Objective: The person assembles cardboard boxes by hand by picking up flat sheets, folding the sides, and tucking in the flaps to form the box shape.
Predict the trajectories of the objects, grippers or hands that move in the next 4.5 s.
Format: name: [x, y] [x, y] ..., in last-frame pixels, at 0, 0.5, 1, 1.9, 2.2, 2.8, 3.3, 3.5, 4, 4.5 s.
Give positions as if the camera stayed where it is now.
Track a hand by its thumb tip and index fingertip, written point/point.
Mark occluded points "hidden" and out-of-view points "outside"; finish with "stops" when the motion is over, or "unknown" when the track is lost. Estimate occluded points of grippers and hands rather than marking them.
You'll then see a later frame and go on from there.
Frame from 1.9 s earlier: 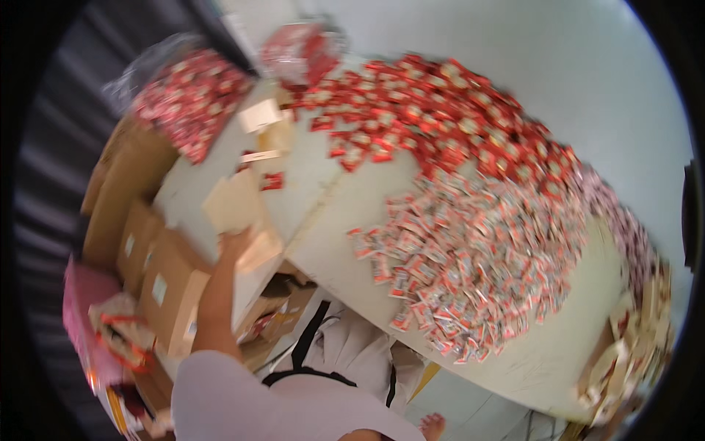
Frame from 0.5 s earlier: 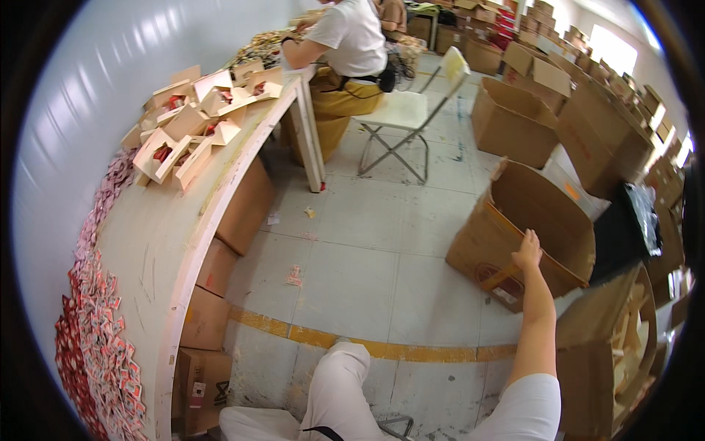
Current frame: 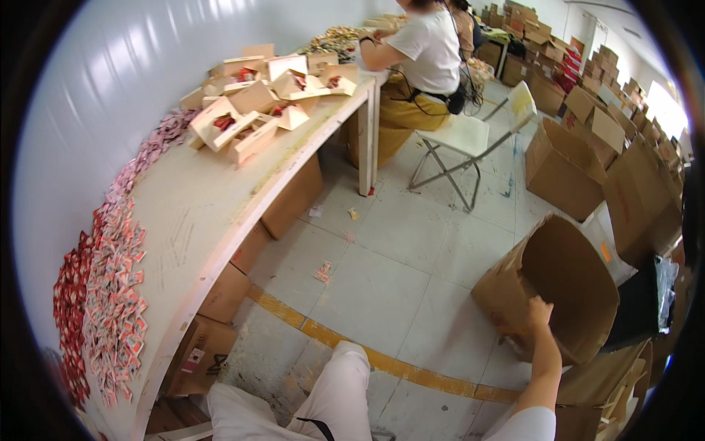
large open brown carton: [548, 289] [425, 349] [372, 358] [403, 376] stops
cream cardboard folding box: hidden hidden hidden [235, 422] [208, 418] [205, 433] [214, 438] [214, 437] outside [153, 370]
right hand: [531, 309]/[531, 305] [417, 385]/[421, 383] [363, 398]/[367, 396] outside outside outside/[250, 434] [260, 437]/[257, 432] [259, 433]/[259, 428] [256, 418]/[265, 423] outside/[200, 431]

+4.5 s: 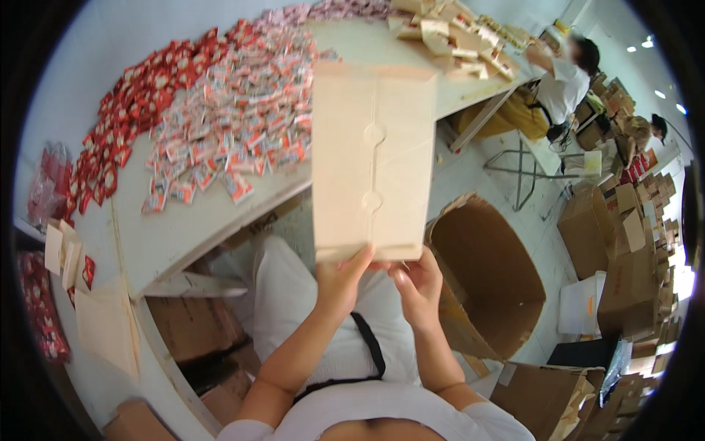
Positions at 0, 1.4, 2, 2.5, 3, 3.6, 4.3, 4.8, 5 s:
cream cardboard folding box: [372, 163] [324, 203] [369, 272] [381, 254] [379, 176] [356, 192] [339, 195] [342, 213] [336, 221]
left hand: [367, 246]/[367, 232] [356, 273]/[361, 263] [392, 304]/[392, 291] [310, 262]/[328, 241] [348, 242]/[354, 241] [357, 263]/[362, 258] [368, 272]/[366, 259] [363, 276]/[364, 261] [371, 278]/[373, 266]
right hand: [394, 273]/[401, 244] [378, 270]/[377, 258] [429, 260]/[411, 265] [460, 220]/[449, 239] [400, 278]/[408, 233] [392, 253]/[393, 241] [384, 268]/[390, 246] [381, 281]/[374, 275] [387, 275]/[378, 274]

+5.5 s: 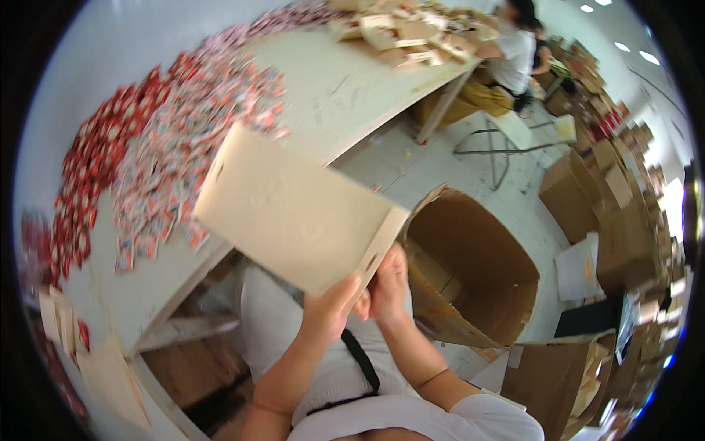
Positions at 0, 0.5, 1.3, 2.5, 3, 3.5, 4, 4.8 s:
cream cardboard folding box: [295, 212] [350, 247] [343, 289] [328, 273] [303, 272] [301, 283] [302, 313] [297, 306]
left hand: [351, 277]/[360, 270] [375, 317]/[372, 299] [334, 304]/[333, 277] [333, 304]/[329, 290] [276, 286]/[290, 283] [281, 316]/[283, 272] [256, 289]/[286, 270] [269, 321]/[267, 287]
right hand: [393, 253]/[373, 258] [365, 273]/[399, 210] [375, 286]/[357, 257] [339, 296]/[340, 281] [309, 312]/[308, 273] [315, 329]/[304, 282] [309, 348]/[290, 316] [302, 348]/[279, 326]

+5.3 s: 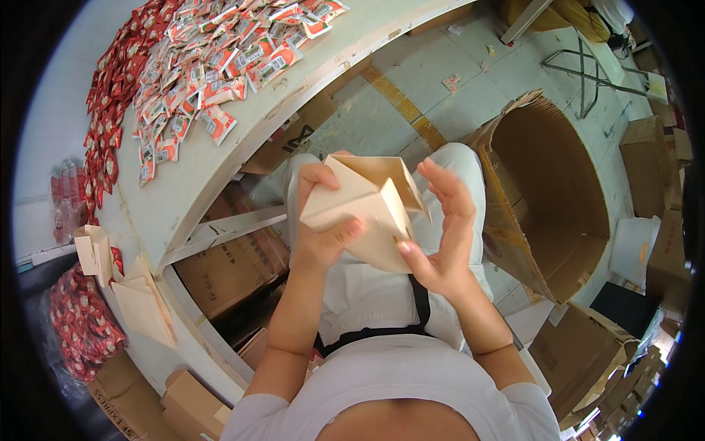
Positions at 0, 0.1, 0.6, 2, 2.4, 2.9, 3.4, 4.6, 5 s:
cream cardboard folding box: [363, 209] [363, 202] [374, 201] [370, 203] [371, 202] [389, 235] [406, 257] [394, 255] [397, 260]
left hand: [360, 227]/[326, 176] [375, 226]/[333, 177] [367, 218]/[336, 177] [306, 203]/[321, 165] [321, 227]/[326, 179] [354, 227]/[356, 212] [368, 211]/[377, 225] [364, 248]/[364, 239] [364, 242]/[372, 237]
right hand: [403, 235]/[432, 186] [404, 225]/[420, 190] [405, 218]/[426, 199] [386, 242]/[434, 164] [416, 239]/[443, 159] [431, 210]/[411, 207] [445, 229]/[421, 226] [440, 234]/[427, 230] [444, 237]/[434, 241]

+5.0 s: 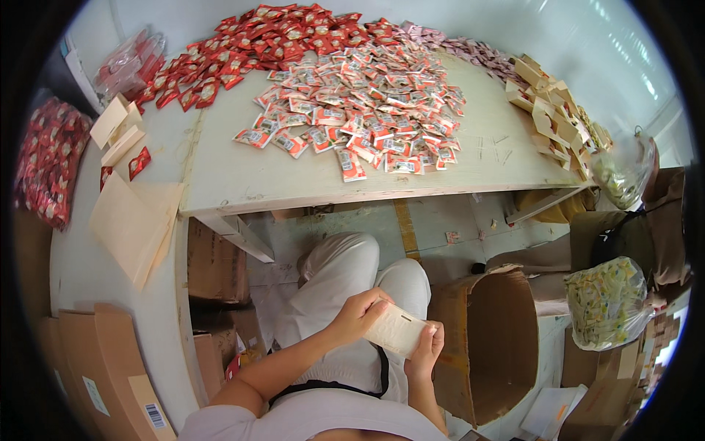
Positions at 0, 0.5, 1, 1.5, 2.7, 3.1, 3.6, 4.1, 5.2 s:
cream cardboard folding box: [397, 329] [505, 339] hidden hidden hidden hidden hidden hidden hidden
cream cardboard folding box: [129, 226] [129, 226] [118, 224] [128, 229] [306, 230] [298, 225] [293, 229] [320, 233] [346, 250]
left hand: [386, 305]/[391, 305] [256, 243]/[241, 219] [171, 252]/[142, 239] [159, 252]/[145, 254] [328, 315]/[292, 273] [333, 309]/[331, 289] [325, 305]/[325, 287] [329, 295]/[329, 287] [353, 332]/[355, 325]
right hand: [433, 326]/[423, 327] [513, 350]/[518, 353] [494, 334]/[503, 334] [473, 321]/[480, 318] [367, 284]/[358, 270] [360, 291]/[356, 283] [351, 288]/[351, 271] [352, 297]/[348, 292] [446, 258]/[418, 256]

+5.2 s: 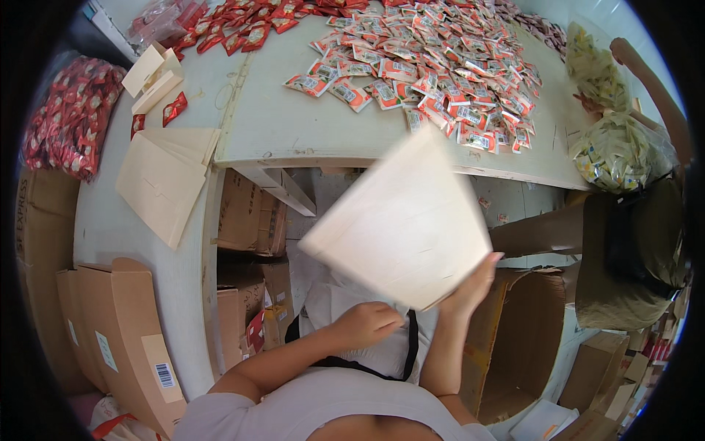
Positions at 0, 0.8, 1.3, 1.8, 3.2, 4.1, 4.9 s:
cream cardboard folding box: [402, 226] [415, 171] [365, 189] [365, 197] [371, 242] [384, 240] [399, 238]
left hand: [391, 315]/[395, 306] [373, 247]/[380, 243] [391, 273]/[385, 253] [391, 275]/[385, 257] [375, 275]/[382, 251] [370, 256]/[376, 230] [392, 281]/[387, 245]
right hand: [506, 255]/[477, 245] [406, 295]/[453, 250] [413, 271]/[455, 228] [408, 274]/[431, 238] [376, 278]/[416, 219] [435, 257]/[444, 216] [402, 272]/[408, 254]

